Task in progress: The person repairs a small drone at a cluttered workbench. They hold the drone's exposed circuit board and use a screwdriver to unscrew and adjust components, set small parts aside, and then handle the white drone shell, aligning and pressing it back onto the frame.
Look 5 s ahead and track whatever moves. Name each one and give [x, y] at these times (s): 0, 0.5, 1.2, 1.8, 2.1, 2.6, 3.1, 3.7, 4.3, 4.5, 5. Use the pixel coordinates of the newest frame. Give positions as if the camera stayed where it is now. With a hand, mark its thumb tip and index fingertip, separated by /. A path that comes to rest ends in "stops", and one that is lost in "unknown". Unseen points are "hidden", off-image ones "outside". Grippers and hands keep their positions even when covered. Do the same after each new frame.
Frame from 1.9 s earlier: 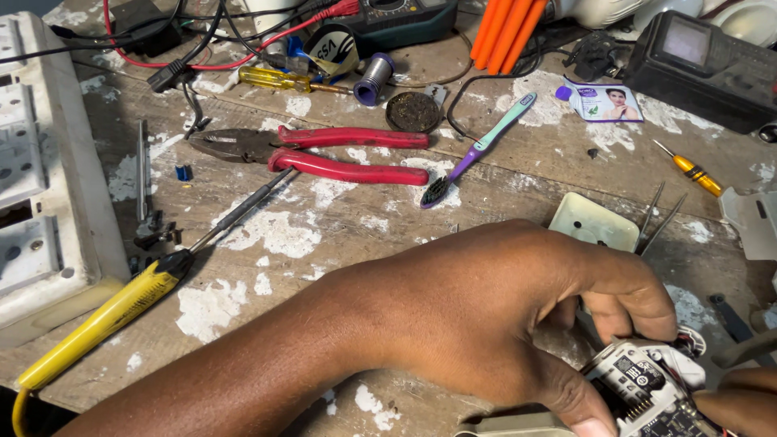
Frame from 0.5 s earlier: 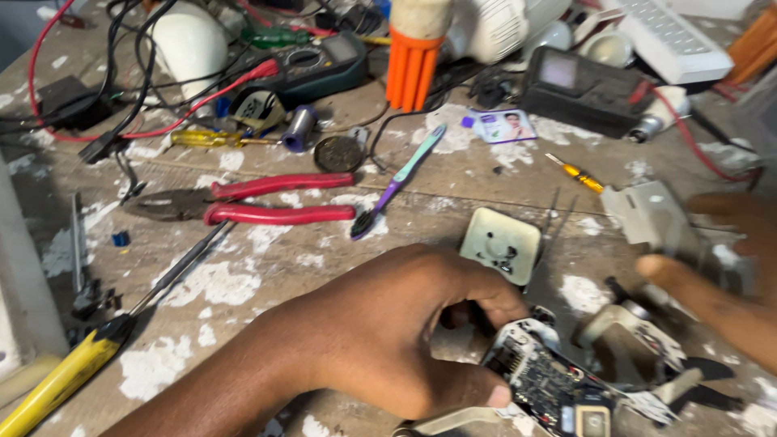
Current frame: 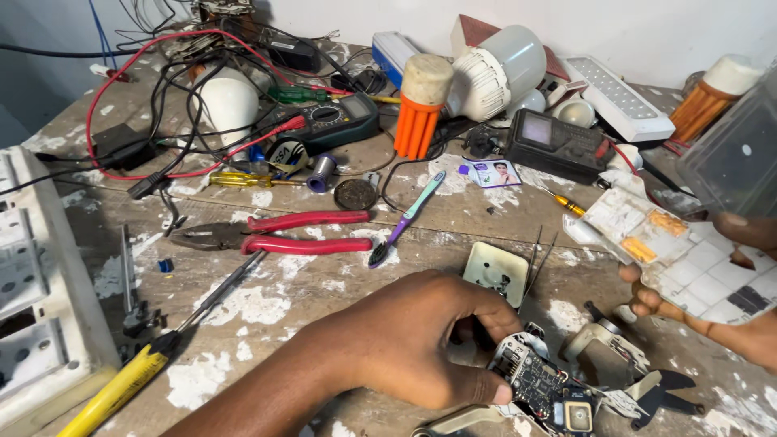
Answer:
light grey drone top shell: [674, 257] [677, 269] [667, 273] [643, 276] [613, 250] [650, 265] [577, 329] [589, 369] [514, 340] [501, 328] [511, 308]
drone frame with circuit board and arms: [546, 388] [547, 390] [543, 391] [539, 387] [535, 384] stops
left hand: [496, 405]/[507, 353] [495, 404]/[503, 352] [500, 401]/[513, 359] [495, 398]/[509, 355] [491, 387]/[497, 344] [505, 308]/[501, 226] [490, 331]/[494, 198] [503, 358]/[495, 220] [509, 368]/[521, 319] [514, 367]/[525, 322] [514, 381]/[526, 251]
right hand: [714, 222]/[652, 241] [701, 239]/[629, 253] [712, 237]/[627, 235] [696, 258]/[621, 245] [626, 286]/[598, 228] [582, 310]/[634, 227] [551, 365]/[574, 269] [562, 382]/[598, 265] [548, 341]/[504, 310] [532, 380]/[491, 322] [580, 297]/[559, 296]

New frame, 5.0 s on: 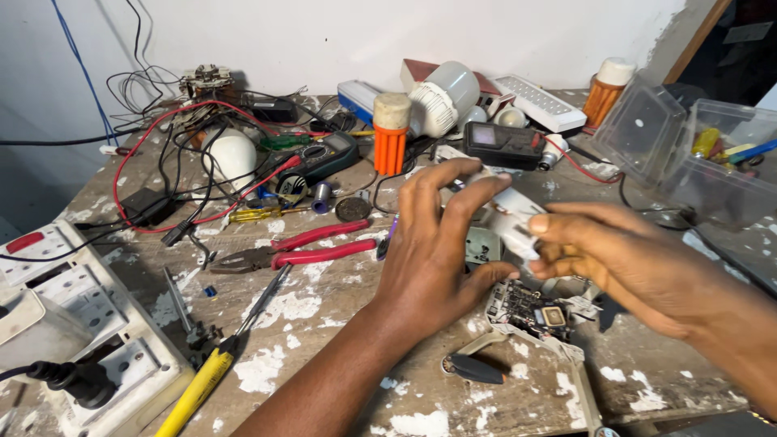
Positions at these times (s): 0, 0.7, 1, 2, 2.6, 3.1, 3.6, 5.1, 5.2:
light grey drone top shell: [500, 209] [473, 201] [486, 217] [583, 296] [575, 304] [584, 290] [567, 317] [574, 324] [572, 325]
drone frame with circuit board and arms: [532, 313] [532, 313] [532, 313] [545, 318] [545, 323] [541, 316] [547, 329] [552, 337] [551, 337]
left hand: [515, 278]/[501, 178] [502, 246]/[479, 174] [486, 230]/[486, 181] [501, 265]/[503, 241] [504, 272]/[508, 252] [507, 273]/[511, 251] [505, 279]/[509, 258] [506, 298]/[510, 273] [502, 297]/[506, 274]
right hand: [546, 223]/[534, 234] [520, 236]/[511, 197] [500, 282]/[509, 197] [599, 337]/[597, 278] [587, 342]/[587, 285] [603, 331]/[598, 272] [590, 361]/[578, 304] [593, 372]/[580, 309] [593, 374]/[579, 310]

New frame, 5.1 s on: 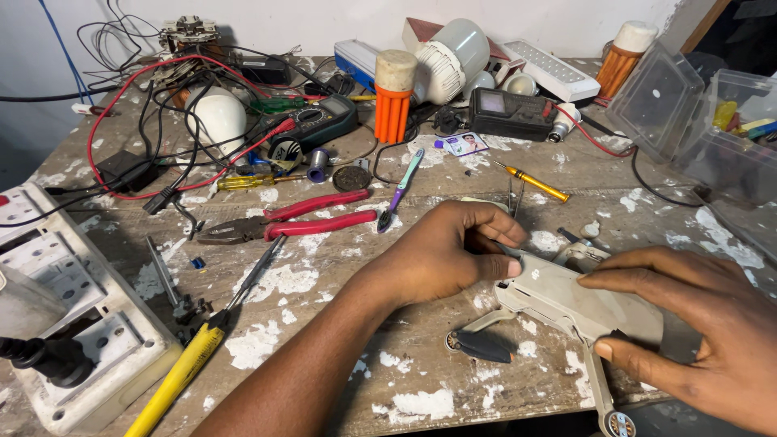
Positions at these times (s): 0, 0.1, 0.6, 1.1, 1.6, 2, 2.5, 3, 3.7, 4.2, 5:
light grey drone top shell: [583, 301] [582, 302] [578, 298] [568, 295] [569, 295] [558, 285] [552, 259] [536, 254] [490, 293] [509, 291] [513, 296]
drone frame with circuit board and arms: [559, 313] [558, 314] [558, 309] [549, 309] [551, 307] [546, 296] [533, 269] [512, 263] [482, 304] [488, 303] [497, 305]
left hand: [517, 273]/[521, 247] [512, 272]/[516, 247] [504, 272]/[513, 247] [500, 277]/[507, 252] [499, 278]/[503, 253] [477, 230]/[476, 206] [445, 192]/[436, 206] [442, 180]/[471, 210] [438, 220]/[432, 236] [442, 286]/[452, 244] [452, 322]/[463, 264]
right hand: [601, 349]/[590, 286] [602, 352]/[590, 286] [582, 343]/[572, 281] [561, 333]/[558, 262] [555, 334]/[553, 255] [550, 324]/[543, 252] [540, 306]/[533, 223] [522, 298]/[518, 213] [488, 334]/[462, 261] [521, 330]/[499, 259] [555, 352]/[536, 287]

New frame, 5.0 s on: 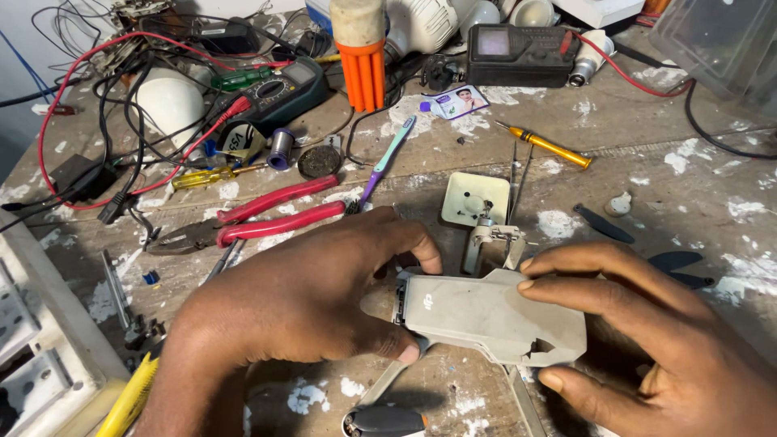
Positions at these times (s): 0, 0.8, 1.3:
right hand: [553, 380]/[530, 297] [556, 378]/[520, 298] [535, 376]/[497, 325]

